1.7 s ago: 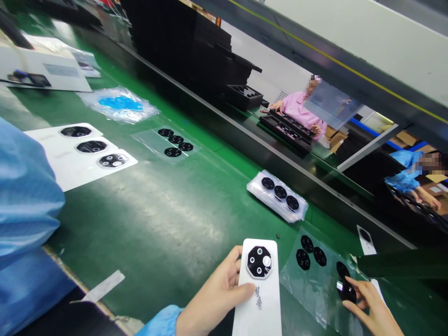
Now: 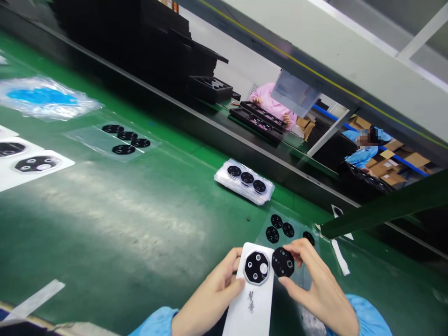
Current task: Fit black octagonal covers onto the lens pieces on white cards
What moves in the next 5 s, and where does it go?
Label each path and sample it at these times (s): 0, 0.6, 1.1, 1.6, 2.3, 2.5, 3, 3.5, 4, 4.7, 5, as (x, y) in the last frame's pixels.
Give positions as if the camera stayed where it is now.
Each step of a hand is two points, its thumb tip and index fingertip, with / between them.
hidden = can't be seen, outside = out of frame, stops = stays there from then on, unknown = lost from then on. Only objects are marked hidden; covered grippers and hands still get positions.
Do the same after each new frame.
black octagonal cover: (283, 262) (266, 272) (263, 271) (263, 272) (263, 270) (263, 270) (259, 271) (259, 270) (257, 268) stops
left hand: (253, 275)/(258, 255) (259, 278)/(258, 250) (259, 277)/(260, 248) (259, 276)/(261, 249) (258, 277)/(259, 250) (254, 272)/(257, 249) (252, 262)/(256, 250) (251, 260)/(256, 250) (251, 259)/(256, 250) stops
right hand: (289, 275)/(284, 254) (273, 285)/(270, 265) (268, 284)/(265, 264) (267, 284)/(265, 265) (267, 283)/(266, 268) (266, 283)/(266, 269) (261, 285)/(263, 272) (261, 285)/(263, 273) (260, 281)/(261, 268) (278, 255)/(273, 245) (269, 263)/(264, 268)

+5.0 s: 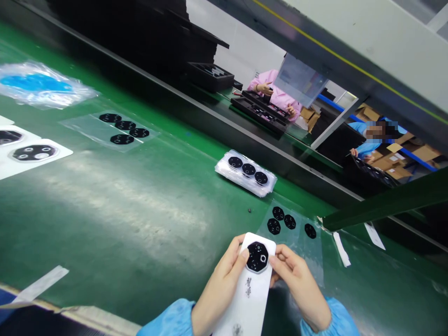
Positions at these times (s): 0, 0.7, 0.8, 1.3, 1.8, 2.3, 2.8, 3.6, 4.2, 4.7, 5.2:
black octagonal cover: (257, 257) (256, 258) (256, 259) (254, 259) (256, 264) (253, 272) (256, 259) (257, 252) (259, 253) (257, 259) (254, 266)
white card with lens piece: (248, 287) (246, 290) (246, 291) (244, 294) (247, 297) (247, 303) (249, 292) (250, 285) (259, 288) (253, 290) (252, 299)
left hand: (252, 247)/(257, 242) (266, 265)/(258, 244) (267, 265)/(259, 246) (272, 267)/(261, 253) (264, 260)/(258, 259) (263, 256)/(245, 262) (257, 254)/(251, 259) (262, 266)/(256, 255) (264, 266)/(259, 263) (254, 246)/(243, 263) (257, 250)/(243, 262)
right hand: (270, 254)/(265, 258) (268, 250)/(267, 262) (266, 251)/(269, 263) (270, 247)/(270, 268) (264, 253)/(266, 267) (257, 256)/(268, 268) (265, 251)/(262, 259) (257, 263)/(256, 246) (265, 256)/(256, 254) (266, 257)/(261, 249) (259, 249)/(267, 261)

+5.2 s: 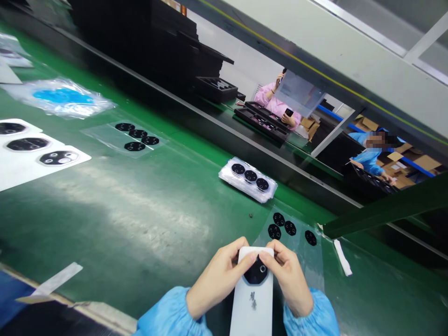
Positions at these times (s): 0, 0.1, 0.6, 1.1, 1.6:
black octagonal cover: (255, 268) (253, 270) (249, 255) stops
white card with lens piece: (253, 300) (250, 302) (253, 288) stops
left hand: (258, 252)/(245, 264) (260, 251)/(246, 264) (246, 235)/(239, 251) (246, 234)/(242, 250) (251, 237)/(240, 254)
right hand: (260, 252)/(267, 264) (259, 252)/(265, 264) (268, 269)/(267, 285) (266, 286)/(271, 299) (268, 289)/(272, 302)

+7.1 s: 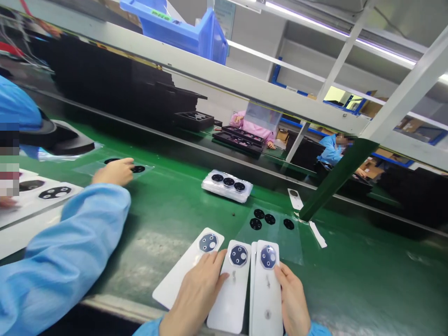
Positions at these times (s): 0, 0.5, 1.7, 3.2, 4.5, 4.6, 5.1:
white card with lens piece: (188, 267) (201, 269) stops
white card with lens piece: (253, 285) (259, 288) (265, 288) stops
white card with lens piece: (267, 286) (282, 297) (296, 295) stops
left hand: (224, 275)/(231, 257) (253, 334)/(266, 292) (215, 292)/(213, 277) (296, 312)/(296, 302) stops
right hand: (274, 263)/(270, 263) (293, 272)/(293, 282) (227, 215)/(227, 212) (302, 281)/(298, 282) (305, 272)/(303, 280) (306, 270)/(305, 279) (300, 271)/(298, 277)

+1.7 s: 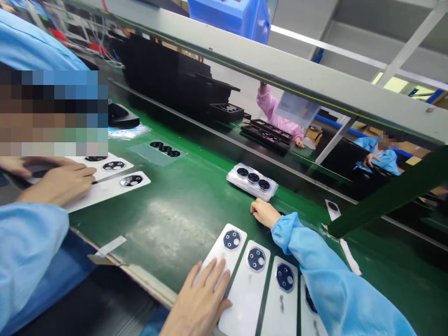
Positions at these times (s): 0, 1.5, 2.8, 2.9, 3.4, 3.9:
left hand: (229, 291)/(228, 274) outside/(317, 333) outside/(319, 331) stops
right hand: (248, 212)/(248, 208) (327, 310)/(322, 309) (332, 300)/(329, 309) (334, 298)/(331, 308) (326, 297)/(322, 303) (326, 297)/(320, 302)

